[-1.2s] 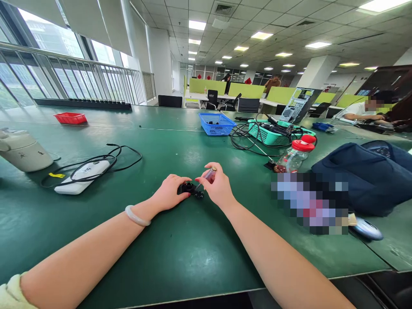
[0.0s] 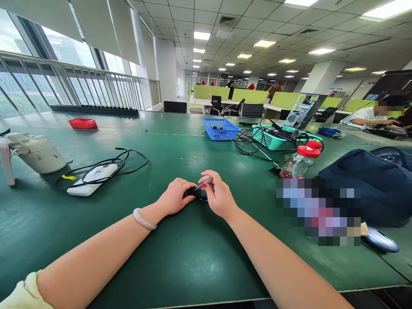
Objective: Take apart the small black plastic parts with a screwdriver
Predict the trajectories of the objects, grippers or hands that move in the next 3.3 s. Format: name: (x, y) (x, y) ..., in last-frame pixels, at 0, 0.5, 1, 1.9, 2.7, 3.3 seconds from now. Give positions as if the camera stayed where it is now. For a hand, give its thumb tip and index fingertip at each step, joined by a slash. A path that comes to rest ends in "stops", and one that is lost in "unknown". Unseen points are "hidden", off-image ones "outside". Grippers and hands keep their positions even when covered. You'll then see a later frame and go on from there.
slim screwdriver with clear handle: (204, 183) (205, 181) (218, 176) (222, 181) (212, 183) (215, 183)
left hand: (194, 197)/(197, 189) (195, 194)/(198, 188) (192, 187)/(198, 183) (193, 198)/(200, 185) (201, 203)/(202, 193) (194, 203)/(189, 199)
right hand: (205, 183)/(200, 175) (206, 183)/(201, 174) (221, 173)/(222, 163) (222, 173)/(223, 165) (211, 178)/(211, 170) (215, 176)/(215, 168)

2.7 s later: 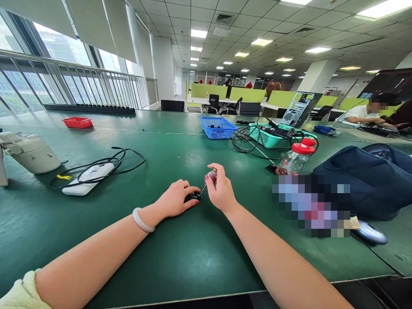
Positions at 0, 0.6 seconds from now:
left hand: (198, 201)/(200, 191) (191, 201)/(186, 197)

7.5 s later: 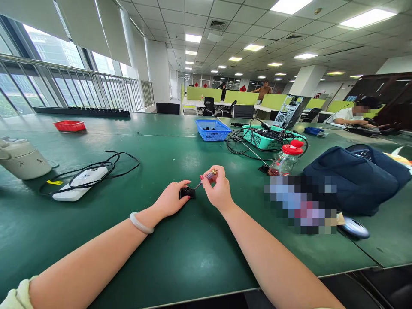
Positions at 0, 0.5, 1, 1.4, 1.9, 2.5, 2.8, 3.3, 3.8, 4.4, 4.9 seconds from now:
black plug insert with metal pins: hidden hidden hidden hidden hidden hidden hidden hidden (192, 196) (191, 197) (198, 222)
right hand: (202, 176)/(208, 174) (205, 175)/(209, 172) (205, 174)/(209, 170) (204, 174)/(205, 165) (206, 169)/(206, 161) (208, 165)/(212, 160) (205, 168)/(209, 165) stops

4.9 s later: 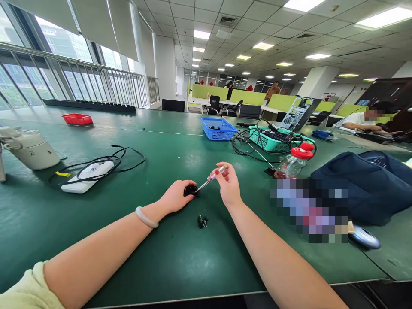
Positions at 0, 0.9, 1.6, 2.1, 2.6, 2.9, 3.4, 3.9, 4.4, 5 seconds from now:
slim screwdriver with clear handle: (210, 179) (205, 178) (206, 179) (207, 178) (204, 178) (204, 179) (213, 177) (219, 174) (217, 175) (215, 177)
black plastic housing: (190, 190) (190, 190) (190, 190) (190, 190) (190, 189) (192, 188) (184, 189) (175, 191) hidden hidden
left hand: (192, 196)/(196, 187) (191, 195)/(196, 186) (192, 195)/(196, 187) (192, 195)/(196, 187) (193, 193)/(196, 185) (192, 190)/(199, 183) (181, 185)/(187, 184) (208, 222)/(205, 189) (198, 195)/(197, 195) (92, 199)/(95, 201)
right hand: (214, 169)/(217, 166) (205, 179)/(202, 169) (202, 179)/(205, 172) (206, 178)/(204, 170) (204, 178)/(197, 169) (205, 179)/(200, 170) (218, 173)/(217, 164) (226, 170)/(228, 161) (224, 171)/(226, 162) (221, 172)/(223, 163)

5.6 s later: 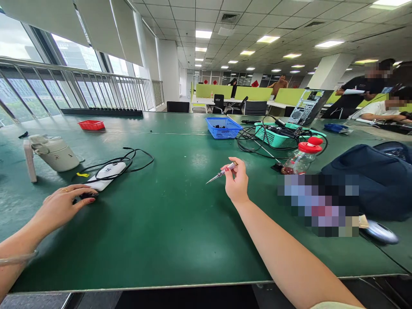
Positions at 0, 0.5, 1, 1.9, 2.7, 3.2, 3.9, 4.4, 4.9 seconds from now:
black plastic housing: (84, 197) (71, 192) (73, 192) (64, 207) (82, 196) (82, 197) (82, 195) (193, 185) (196, 188)
left hand: (95, 191)/(95, 193) (85, 189)/(83, 190) (87, 190)/(82, 191) (78, 198)/(65, 197) (87, 196)/(87, 183) (87, 199)/(87, 185) (89, 192)/(88, 190) (195, 188)/(197, 183) (199, 193)/(202, 182)
right hand: (227, 168)/(228, 160) (227, 168)/(227, 160) (226, 169)/(227, 161) (225, 169)/(226, 160) (225, 169)/(226, 160) (224, 169)/(226, 160) (222, 168)/(225, 159) (217, 169)/(224, 160) (216, 172)/(220, 165)

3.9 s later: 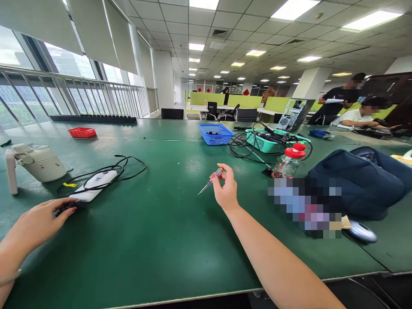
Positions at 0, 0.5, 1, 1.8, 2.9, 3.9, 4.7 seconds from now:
slim screwdriver with clear handle: (210, 182) (212, 182) (205, 183) (201, 186) (202, 185) (209, 182) (209, 181)
black plastic housing: (68, 207) (186, 193) (189, 196) stops
left hand: (76, 203)/(75, 201) (187, 196)/(190, 191) (192, 201)/(195, 189) (191, 201)/(195, 193) stops
right hand: (214, 175)/(216, 166) (208, 176)/(215, 168) (208, 180)/(211, 172) (200, 184)/(202, 178) (202, 183)/(204, 181) (211, 174)/(214, 173) (210, 174)/(213, 173)

